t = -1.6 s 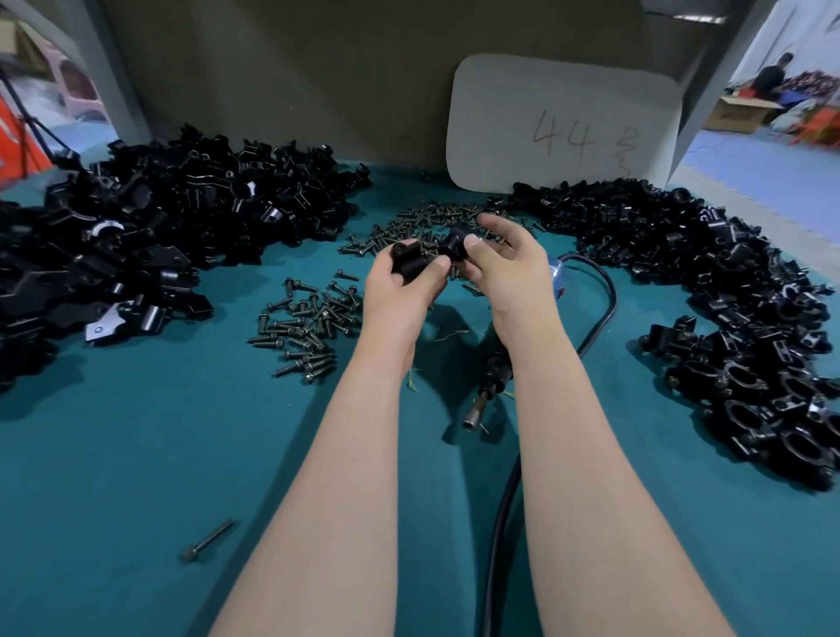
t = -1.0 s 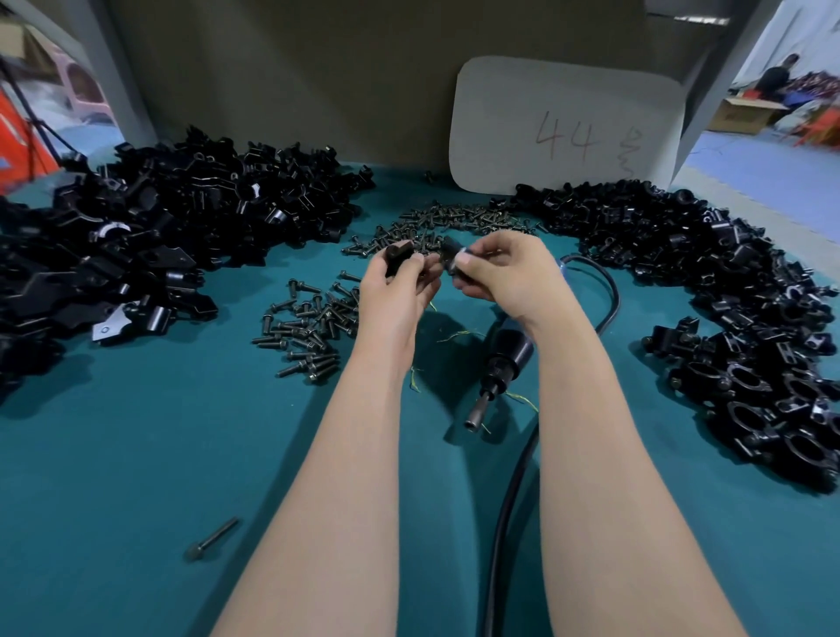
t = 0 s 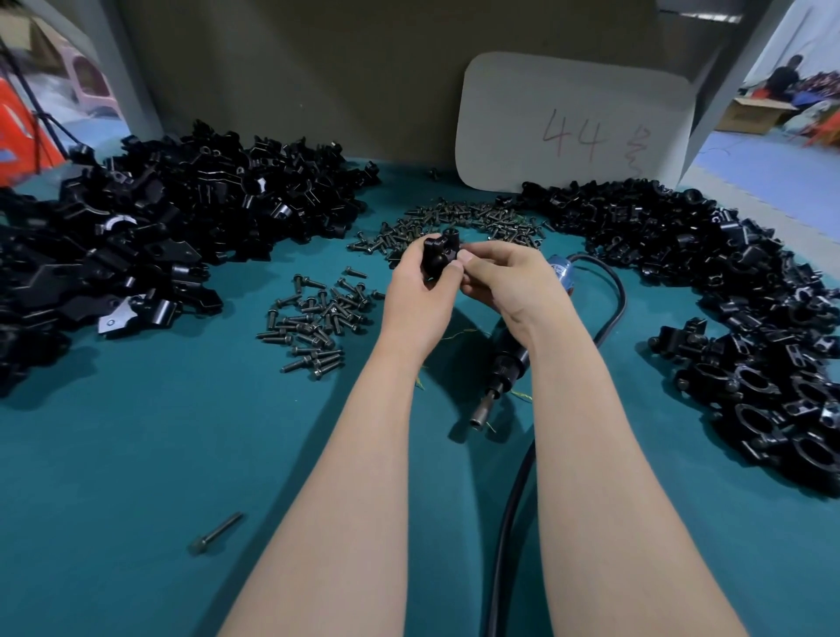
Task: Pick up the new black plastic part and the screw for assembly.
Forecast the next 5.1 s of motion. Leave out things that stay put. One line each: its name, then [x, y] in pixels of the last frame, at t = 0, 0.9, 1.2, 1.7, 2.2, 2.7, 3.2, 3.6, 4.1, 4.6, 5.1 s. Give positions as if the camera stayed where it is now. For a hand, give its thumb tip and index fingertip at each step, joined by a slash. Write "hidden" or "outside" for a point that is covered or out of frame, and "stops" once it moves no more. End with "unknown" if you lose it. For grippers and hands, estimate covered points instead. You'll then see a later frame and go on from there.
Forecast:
black plastic clamp body: [437, 257] [418, 270] [421, 266] [434, 262] [443, 258] [430, 271] [430, 273] [432, 274] [430, 272] [427, 274] [414, 264]
left hand: [453, 262]/[449, 243] [412, 255]/[418, 260] [421, 254]/[436, 261] [440, 252]/[424, 245] [456, 256]/[438, 248] [450, 261]/[443, 265] [456, 259]/[437, 262] [453, 260]/[443, 269] [433, 273]/[425, 271] [446, 265]/[434, 270] [412, 247]/[431, 254]
right hand: [459, 256]/[453, 249] [472, 287]/[474, 285] [477, 240]/[481, 232] [474, 246]/[459, 241] [471, 241]/[461, 234] [468, 236]/[465, 234] [447, 244]/[446, 238] [441, 248]/[439, 245] [443, 232]/[449, 252] [453, 228]/[456, 265] [475, 299]/[464, 286]

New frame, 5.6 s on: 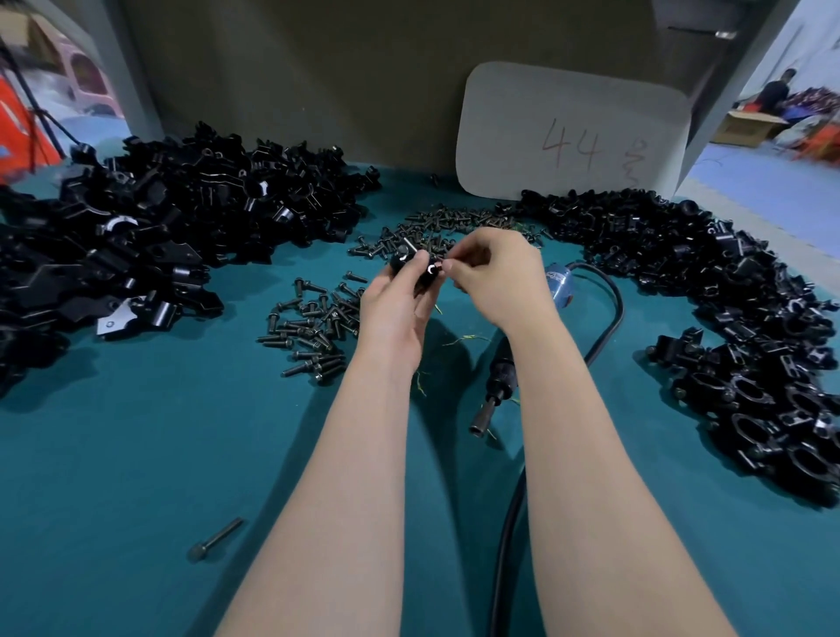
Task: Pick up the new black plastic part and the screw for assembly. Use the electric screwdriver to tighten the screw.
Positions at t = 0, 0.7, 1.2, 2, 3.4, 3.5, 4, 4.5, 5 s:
blue corded electric screwdriver: [514, 341] [514, 341] [514, 341] [566, 289] [594, 266] [594, 265] [595, 264] [588, 265] [586, 252]
black plastic clamp body: [413, 267] [405, 263] [415, 264] [397, 275] [408, 285] [407, 286] [406, 285] [402, 282] [401, 292]
left hand: [428, 257]/[427, 258] [425, 258]/[427, 258] [437, 257]/[439, 259] [414, 267]/[413, 274] [419, 280]/[402, 295] [418, 281]/[401, 295] [418, 281]/[400, 297] [413, 279]/[398, 294] [417, 296]/[402, 312]
right hand: [443, 260]/[442, 259] [439, 253]/[436, 278] [448, 250]/[446, 284] [581, 226]/[568, 244] [628, 234]/[614, 253] [627, 233]/[613, 252] [621, 231]/[611, 253] [613, 232]/[600, 251] [613, 214]/[596, 218]

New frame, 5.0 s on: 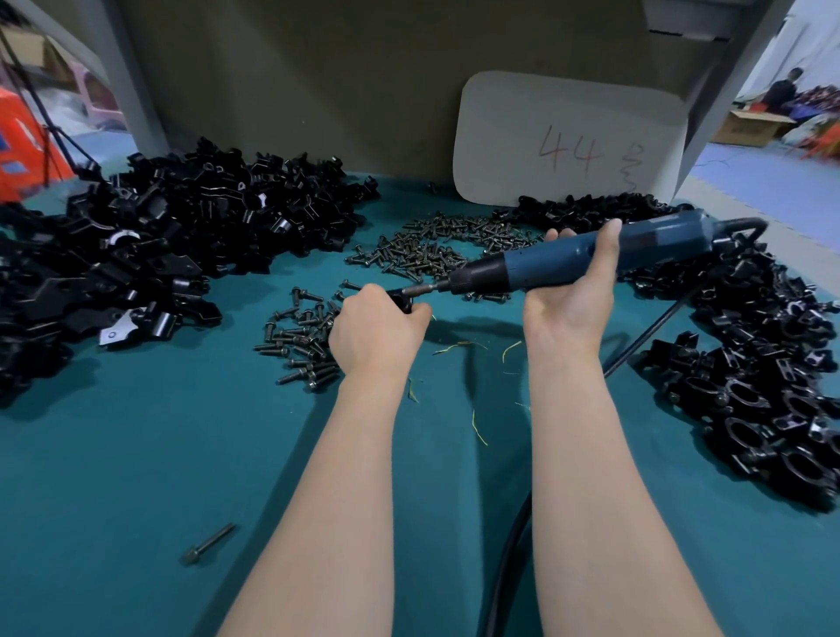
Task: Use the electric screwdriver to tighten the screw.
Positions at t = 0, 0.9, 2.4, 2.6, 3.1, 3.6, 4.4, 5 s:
blue corded electric screwdriver: [564, 260] [583, 253] [565, 203] [562, 202] [558, 206] [583, 189] [560, 317] [539, 329]
black plastic clamp body: [395, 299] [388, 282] [363, 280] [360, 278] [358, 281] [374, 269] [446, 281] [445, 281]
left hand: [411, 303]/[396, 319] [399, 271]/[396, 280] [378, 265]/[376, 276] [373, 263]/[378, 278] [370, 262]/[374, 272] [388, 257]/[392, 270] [395, 291]/[404, 295] [436, 286]/[419, 264]
right hand: [600, 220]/[586, 224] [626, 209]/[619, 215] [554, 173]/[592, 176] [548, 172]/[588, 174] [545, 176]/[584, 179] [573, 165]/[585, 150] [543, 277]/[621, 281] [529, 298]/[577, 290]

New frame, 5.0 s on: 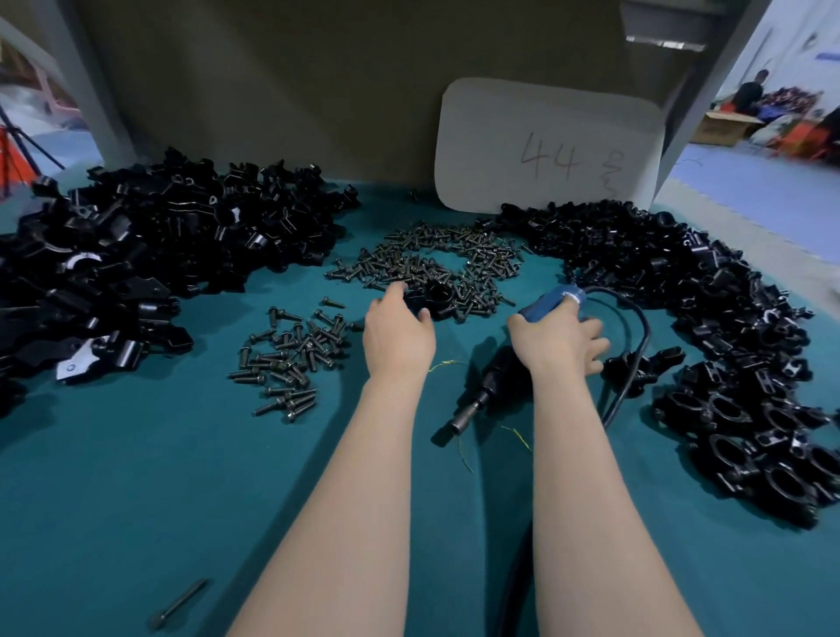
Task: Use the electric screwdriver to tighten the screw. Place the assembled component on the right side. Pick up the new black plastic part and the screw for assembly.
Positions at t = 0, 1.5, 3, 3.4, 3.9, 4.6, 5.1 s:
black plastic clamp body: hidden hidden [509, 243] [580, 250] [580, 259] [444, 271] [389, 289]
black plastic clamp half: hidden hidden hidden hidden hidden [510, 273] [464, 287]
left hand: [420, 303]/[403, 280] [662, 311]/[670, 316] [524, 227]/[527, 237] [588, 252]/[567, 229] [598, 252]/[583, 248] [459, 276]/[456, 271] [397, 291]/[377, 290]
right hand: [515, 312]/[562, 303] [724, 329]/[716, 312] [547, 236]/[555, 225] [630, 249]/[618, 262] [610, 284]/[616, 299] [508, 272]/[511, 264] [463, 278]/[466, 276]

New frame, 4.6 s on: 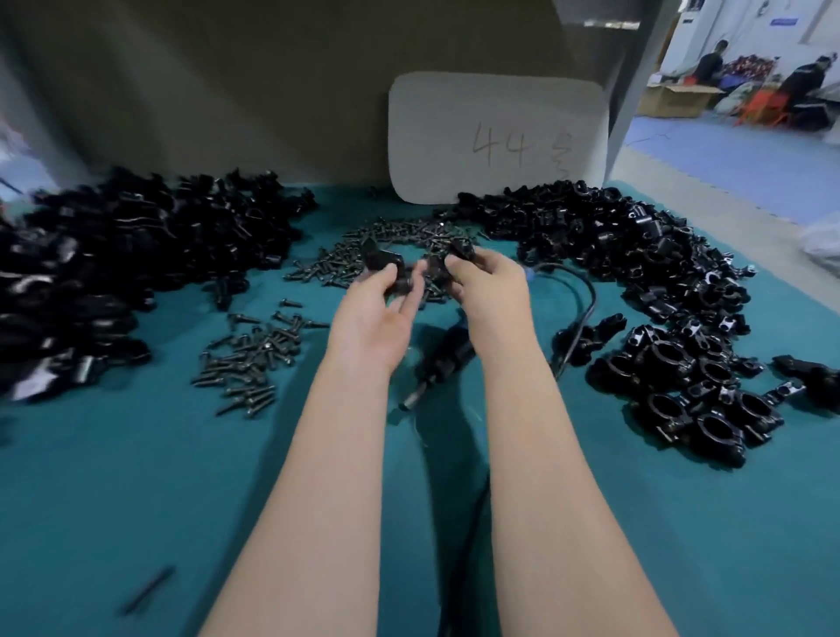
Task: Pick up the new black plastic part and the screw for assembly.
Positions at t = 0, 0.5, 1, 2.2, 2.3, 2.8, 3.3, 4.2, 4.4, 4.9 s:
black plastic clamp body: [386, 264] [337, 286] [327, 305] [364, 288] [361, 289] [374, 292] [365, 298] [371, 283] [362, 284] [359, 296]
black plastic clamp half: [450, 260] [409, 277] [394, 295] [406, 278] [402, 279] [402, 284] [388, 290] hidden hidden hidden
left hand: [400, 267]/[398, 263] [341, 287]/[327, 289] [343, 272]/[354, 293] [364, 302]/[371, 276] [356, 299]/[362, 275] [362, 299]/[360, 268] [363, 302]/[373, 287] [385, 288]/[373, 260] [378, 288]/[365, 268] [378, 293]/[362, 277]
right hand: [448, 259]/[451, 251] [406, 269]/[411, 267] [385, 283]/[379, 279] [396, 267]/[392, 269] [393, 271]/[391, 269] [408, 274]/[387, 275] [390, 278]/[377, 270] [394, 253]/[392, 301] [383, 260]/[377, 296] [361, 278]/[365, 290]

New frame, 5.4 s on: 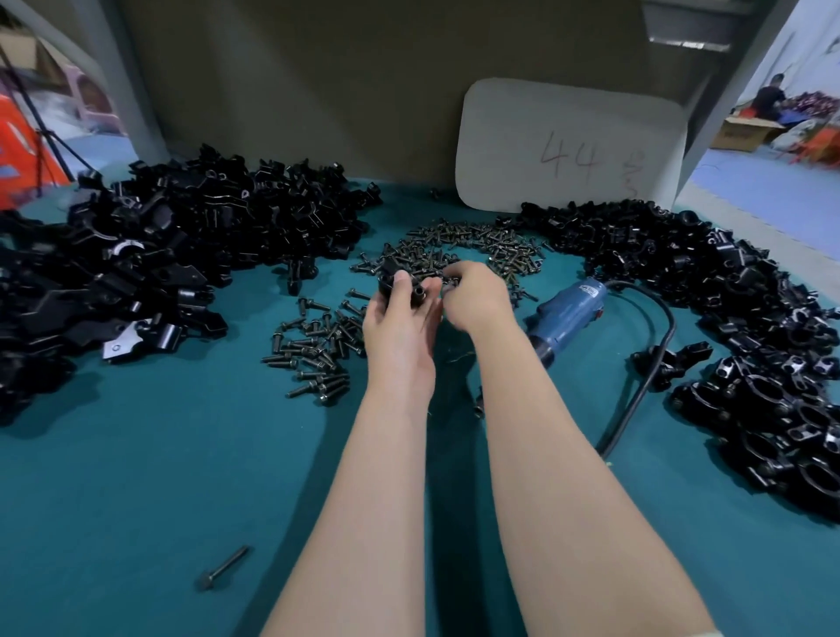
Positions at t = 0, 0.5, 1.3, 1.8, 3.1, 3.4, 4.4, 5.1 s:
black plastic clamp body: [400, 282] [392, 288] [437, 299] [433, 304] [414, 296] [420, 298] [425, 296] [408, 294]
left hand: [408, 276]/[408, 278] [403, 280]/[407, 279] [452, 284]/[444, 298] [451, 290]/[438, 314] [428, 280]/[431, 290] [421, 283]/[425, 287] [437, 287]/[439, 289] [423, 286]/[427, 287]
right hand: [452, 291]/[444, 268] [428, 290]/[442, 281] [462, 272]/[462, 266] [453, 281]/[452, 275] [498, 289]/[488, 281] [480, 317]/[479, 317] [462, 278]/[457, 287] [437, 287]/[435, 297]

